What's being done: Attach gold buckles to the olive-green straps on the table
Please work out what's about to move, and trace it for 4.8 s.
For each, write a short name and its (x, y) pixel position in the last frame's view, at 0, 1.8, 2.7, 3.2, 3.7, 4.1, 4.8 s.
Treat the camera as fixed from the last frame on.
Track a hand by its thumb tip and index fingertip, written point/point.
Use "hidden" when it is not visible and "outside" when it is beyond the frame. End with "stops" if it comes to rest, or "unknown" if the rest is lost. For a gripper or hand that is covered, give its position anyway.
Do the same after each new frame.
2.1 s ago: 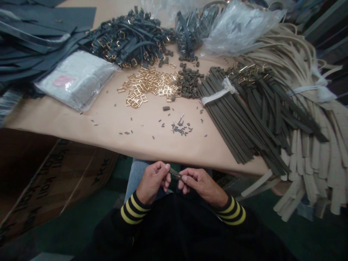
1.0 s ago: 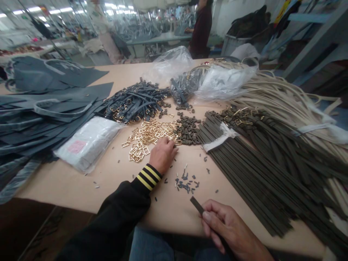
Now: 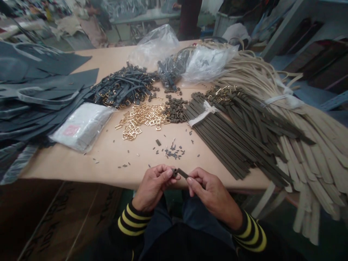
olive-green strap: (191, 181) (186, 169) (200, 194) (199, 199) (202, 200) (199, 202) (195, 209)
small olive keeper loop: (175, 173) (184, 167) (198, 193) (196, 196) (198, 197) (197, 201) (196, 208)
right hand: (188, 180)/(189, 187) (184, 168)/(186, 174) (191, 198)/(194, 203) (191, 199)/(193, 212) (192, 205)/(194, 214) (193, 209)/(197, 217) (192, 212)/(193, 217)

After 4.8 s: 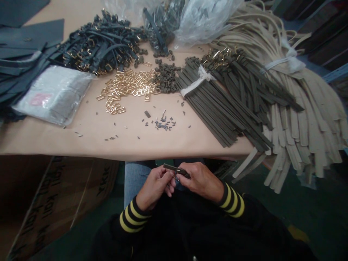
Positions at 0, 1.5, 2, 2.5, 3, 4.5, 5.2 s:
olive-green strap: (182, 173) (184, 175) (182, 173) (181, 173) (182, 172) (184, 191) (183, 185)
gold buckle: (176, 172) (179, 176) (177, 172) (176, 172) (177, 170) (181, 195) (176, 188)
left hand: (178, 171)/(174, 178) (179, 170)/(176, 172) (176, 169)/(174, 174) (170, 167)/(170, 175) (174, 169)/(172, 174) (178, 194)/(178, 195) (178, 185)/(171, 183)
right hand: (179, 175)/(180, 179) (181, 174)/(182, 177) (178, 174)/(181, 178) (180, 173)/(183, 177) (178, 174)/(181, 178) (179, 194)/(181, 190) (178, 187)/(176, 186)

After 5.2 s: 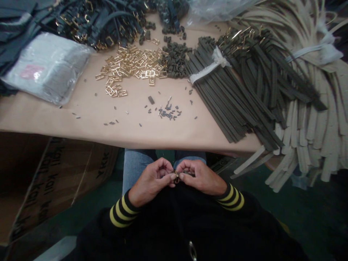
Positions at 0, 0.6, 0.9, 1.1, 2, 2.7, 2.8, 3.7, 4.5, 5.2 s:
olive-green strap: (184, 176) (183, 176) (183, 176) (183, 177) (184, 182) (174, 168) (173, 163) (176, 120) (193, 132) (198, 137)
gold buckle: (177, 178) (174, 177) (172, 176) (172, 176) (173, 178) (165, 166) (163, 160) (144, 133) (159, 151) (166, 155)
small olive keeper loop: hidden hidden hidden hidden (184, 182) hidden hidden (163, 125) hidden hidden
small olive keeper loop: hidden hidden hidden hidden hidden hidden hidden hidden (173, 143) (172, 155)
left hand: (179, 176)/(171, 173) (177, 181)/(171, 175) (176, 182)/(168, 176) (177, 183)/(168, 176) (176, 178)/(167, 178) (171, 166)/(171, 172) (167, 160)/(167, 166) (152, 128)/(152, 140) (166, 150)/(166, 159) (168, 155)/(174, 159)
right hand: (179, 178)/(176, 177) (178, 180)/(176, 177) (179, 181)/(177, 179) (180, 181)/(177, 182) (189, 184)/(188, 185) (181, 175)/(177, 173) (178, 166)/(174, 164) (174, 72)/(172, 77) (176, 148)/(171, 149) (173, 158)/(173, 156)

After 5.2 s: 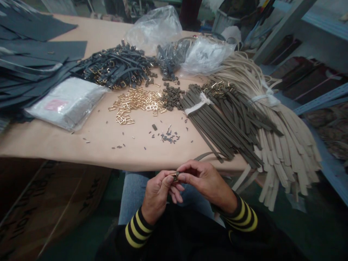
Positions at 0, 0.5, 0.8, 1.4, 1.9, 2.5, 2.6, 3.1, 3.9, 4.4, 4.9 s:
olive-green strap: (198, 158) (201, 161) (204, 164) (192, 179) (193, 189) (188, 190) (186, 190) (184, 191) (186, 188) (188, 196) (189, 198)
gold buckle: (172, 175) (173, 176) (172, 179) (168, 180) (168, 183) (169, 188) (168, 188) (174, 190) (177, 191) (174, 198) (173, 202)
small olive keeper loop: hidden hidden hidden hidden (196, 188) (185, 190) (184, 190) (184, 189) (183, 188) (185, 195) (184, 199)
small olive keeper loop: (177, 175) (178, 177) hidden hidden hidden hidden hidden hidden (180, 189) (180, 196) (179, 200)
left hand: (174, 174)/(179, 178) (177, 175)/(181, 176) (180, 178)/(181, 180) (177, 177)/(176, 184) (179, 181)/(176, 186) (180, 187)/(178, 190) (178, 187)/(176, 190) (181, 193)/(180, 196) (183, 196)/(183, 187) (179, 201)/(181, 198) (177, 204)/(182, 204)
right hand: (179, 177)/(177, 175) (179, 177)/(180, 177) (178, 180)/(179, 180) (189, 183)/(189, 180) (195, 194)/(208, 203) (188, 193)/(195, 208) (188, 193)/(193, 206) (183, 197)/(196, 209) (186, 191)/(192, 198) (189, 198)/(196, 202) (188, 203)/(195, 207)

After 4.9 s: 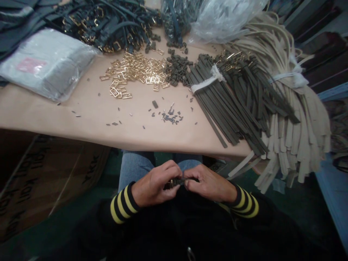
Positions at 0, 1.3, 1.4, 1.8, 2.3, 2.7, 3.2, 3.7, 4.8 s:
olive-green strap: (188, 180) (244, 70) (243, 67) hidden hidden hidden hidden hidden hidden
gold buckle: (171, 183) (232, 51) (232, 51) hidden hidden hidden hidden hidden hidden
olive-green strap: hidden hidden hidden hidden (236, 99) (189, 152) (176, 165) (173, 165) (170, 167)
left hand: (175, 185)/(180, 185) (158, 122)/(162, 117) (158, 121)/(162, 116) (158, 122)/(161, 118) (157, 122)/(160, 118) (179, 142)/(178, 150) (171, 156)/(166, 165) (169, 164)/(172, 164) (159, 162)/(160, 167)
right hand: (187, 184)/(194, 188) (239, 69)/(237, 72) (235, 71)/(235, 74) (223, 84)/(223, 88) (234, 84)/(230, 86) (194, 155)/(196, 153) (180, 172)/(180, 169) (174, 171)/(175, 168) (175, 174)/(177, 172)

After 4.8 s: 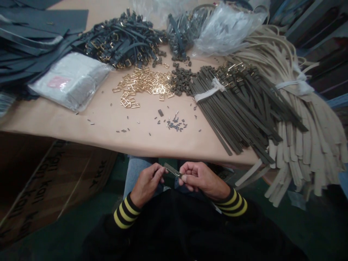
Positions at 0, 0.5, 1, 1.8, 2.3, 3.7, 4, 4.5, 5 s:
olive-green strap: (175, 173) (175, 170) (174, 172) (172, 169) (171, 169) (186, 134) (187, 135) (194, 135) (199, 133)
pile of olive keeper loops: (182, 81) (182, 81) (182, 81) (182, 81) (182, 81) (182, 81) (185, 80) (179, 96) (183, 100)
left hand: (165, 168)/(166, 173) (169, 163)/(172, 165) (168, 164)/(170, 169) (166, 167)/(166, 163) (164, 162)/(165, 161) (176, 101)/(179, 104) (183, 74)/(184, 73) (184, 85)/(185, 85) (173, 106)/(174, 108)
right hand: (180, 179)/(182, 178) (178, 174)/(180, 175) (177, 175)/(177, 177) (179, 174)/(177, 175) (174, 172)/(174, 174) (183, 126)/(183, 139) (185, 126)/(182, 138) (192, 125)/(187, 138) (196, 124)/(191, 132)

